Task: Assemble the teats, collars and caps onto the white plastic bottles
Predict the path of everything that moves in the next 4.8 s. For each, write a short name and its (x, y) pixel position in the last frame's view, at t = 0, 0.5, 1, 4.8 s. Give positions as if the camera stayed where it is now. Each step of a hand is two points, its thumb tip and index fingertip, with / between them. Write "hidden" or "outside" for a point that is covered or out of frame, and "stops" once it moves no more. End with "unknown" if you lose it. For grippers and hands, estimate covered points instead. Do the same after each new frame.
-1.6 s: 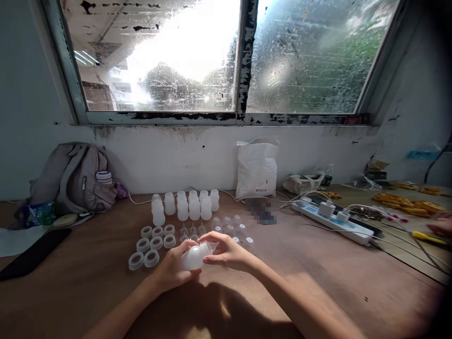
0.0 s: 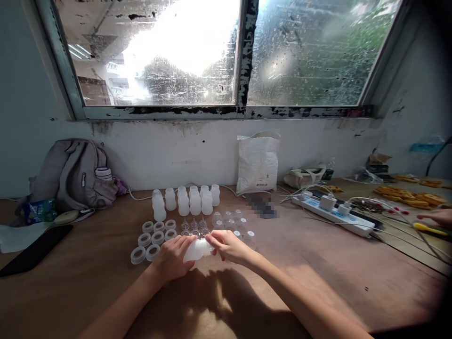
right hand: (205, 239)/(209, 247) (204, 244)/(206, 240) (205, 259)/(205, 246) unknown

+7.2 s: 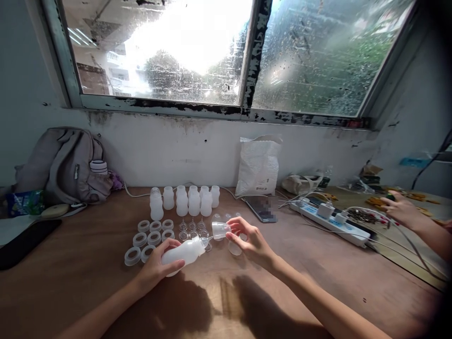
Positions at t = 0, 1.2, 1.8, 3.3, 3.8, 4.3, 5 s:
white plastic bottle: (181, 255) (180, 264) (178, 273) hidden hidden (189, 245) (185, 204)
collar with fitted teat: (201, 245) (206, 258) (206, 270) hidden hidden (211, 229) (193, 187)
clear dome cap: (220, 230) (213, 257) (213, 270) hidden hidden (218, 227) (195, 182)
left hand: (184, 260)/(182, 250) (184, 271)/(182, 260) (182, 282)/(177, 269) unknown
right hand: (228, 234)/(226, 227) (219, 265)/(213, 250) (217, 279)/(216, 267) unknown

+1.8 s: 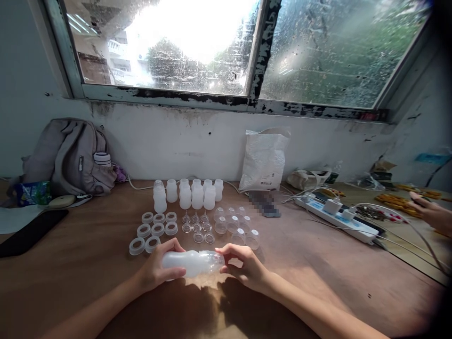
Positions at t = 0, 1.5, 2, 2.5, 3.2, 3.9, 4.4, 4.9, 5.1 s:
white plastic bottle: (182, 264) hidden hidden (192, 238) (190, 197) (171, 198) stops
collar with fitted teat: (210, 262) hidden hidden (215, 224) (198, 179) (171, 184) stops
clear dome cap: (217, 262) hidden hidden (222, 221) (200, 174) (171, 180) stops
white collar ring: (153, 244) hidden hidden hidden (156, 237) (158, 242) (156, 243) (163, 234) (172, 234)
clear silicone teat: (186, 227) (186, 227) (186, 227) (186, 227) (186, 227) (186, 227) (186, 227) (188, 228) (187, 256)

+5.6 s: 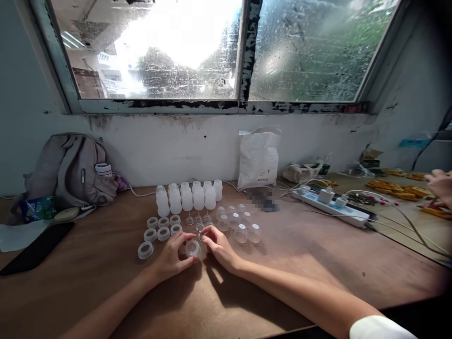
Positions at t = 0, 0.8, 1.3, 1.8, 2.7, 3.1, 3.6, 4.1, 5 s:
white collar ring: (192, 250) (194, 250) (194, 248) (194, 250) (197, 249) (195, 254) (196, 257) (191, 258) (173, 241)
clear silicone teat: (200, 238) (196, 249) (194, 249) (195, 249) (195, 248) (193, 255) (194, 258) (188, 257) (175, 233)
left hand: (196, 257)/(198, 241) (192, 247)/(192, 247) (190, 252)/(193, 246) (192, 253)/(193, 248) (196, 251)/(197, 248) (193, 256)/(195, 254) (196, 255)/(194, 255) (186, 257)/(187, 256) (171, 243)/(178, 230)
right hand: (204, 236)/(202, 236) (200, 236)/(197, 233) (198, 250)/(195, 244) (199, 251)/(197, 248) (200, 251)/(200, 249) (199, 256)/(200, 254) (201, 259)/(200, 255) (197, 268)/(192, 253) (192, 193)/(191, 193)

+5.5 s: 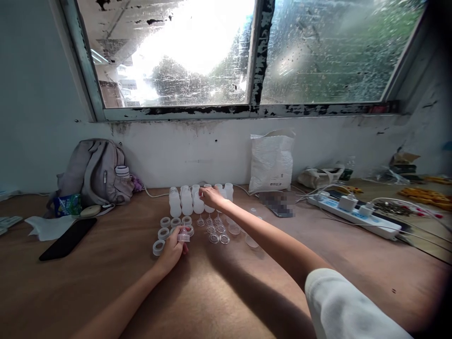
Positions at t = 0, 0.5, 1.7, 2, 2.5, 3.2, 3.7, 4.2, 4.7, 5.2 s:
white collar ring: (184, 236) (184, 236) (200, 224) (201, 225) (201, 226) (209, 231) (214, 236) (216, 243) (220, 244) (220, 250)
clear silicone teat: (184, 230) (183, 229) (199, 217) (200, 218) (201, 221) (211, 226) (218, 231) (219, 237) (224, 238) (224, 245)
white plastic bottle: (198, 202) (198, 226) (201, 241) (201, 242) (202, 243) (202, 250) (201, 262) (200, 267) (201, 268) (202, 272)
left hand: (183, 241)/(189, 230) (190, 238)/(188, 226) (202, 228)/(199, 217) (208, 239)/(204, 220) (210, 246)/(212, 239) (209, 254)/(211, 242) (205, 262)/(215, 261) (206, 271)/(216, 267) (208, 272)/(215, 270) (211, 277)/(215, 277)
right hand: (202, 197)/(201, 196) (203, 216)/(201, 213) (202, 229)/(195, 213) (201, 228)/(197, 220) (204, 232)/(196, 222) (204, 242)/(201, 226) (220, 243)/(210, 230) (217, 248)/(214, 238) (226, 260)/(216, 240) (215, 235)/(232, 257)

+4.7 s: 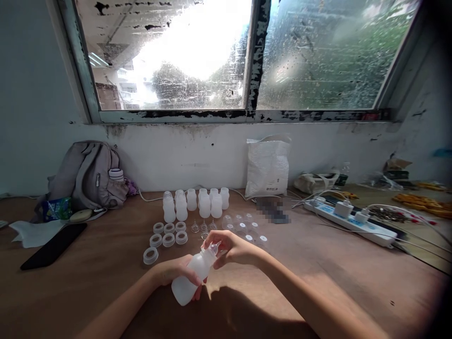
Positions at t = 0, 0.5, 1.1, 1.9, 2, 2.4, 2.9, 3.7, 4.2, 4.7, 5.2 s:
white collar ring: (210, 253) (212, 260) (211, 257) (209, 256) (209, 255) (199, 244) (185, 227) (193, 234) (209, 251) (212, 250) (212, 254)
clear silicone teat: (215, 248) (216, 254) (215, 252) (213, 249) (212, 248) (200, 239) (186, 223) (196, 224) (214, 243) (217, 244) (219, 250)
white plastic bottle: (191, 280) (191, 284) (192, 280) (194, 281) (196, 281) (198, 272) (182, 238) (190, 258) (193, 273) stops
clear dome cap: hidden (229, 233) (229, 233) (229, 233) (229, 233) (229, 233) (229, 233) (225, 226) (215, 239) (216, 244) (218, 251)
left hand: (197, 285)/(206, 282) (200, 290)/(205, 290) (201, 286)/(207, 284) (205, 287)/(207, 282) (206, 288)/(207, 281) (208, 274)/(208, 260) (191, 241)/(184, 228) (202, 252)/(193, 239) (208, 274)/(203, 257) (207, 278)/(202, 259) (207, 281)/(204, 260)
right hand: (216, 272)/(207, 249) (206, 244)/(224, 267) (212, 245)/(224, 253) (211, 262)/(205, 251) (210, 260)/(206, 249) (190, 255)/(188, 249) (176, 233)/(178, 225) (231, 228)/(228, 220) (223, 236)/(218, 231) (221, 241)/(217, 239) (222, 250)/(222, 246)

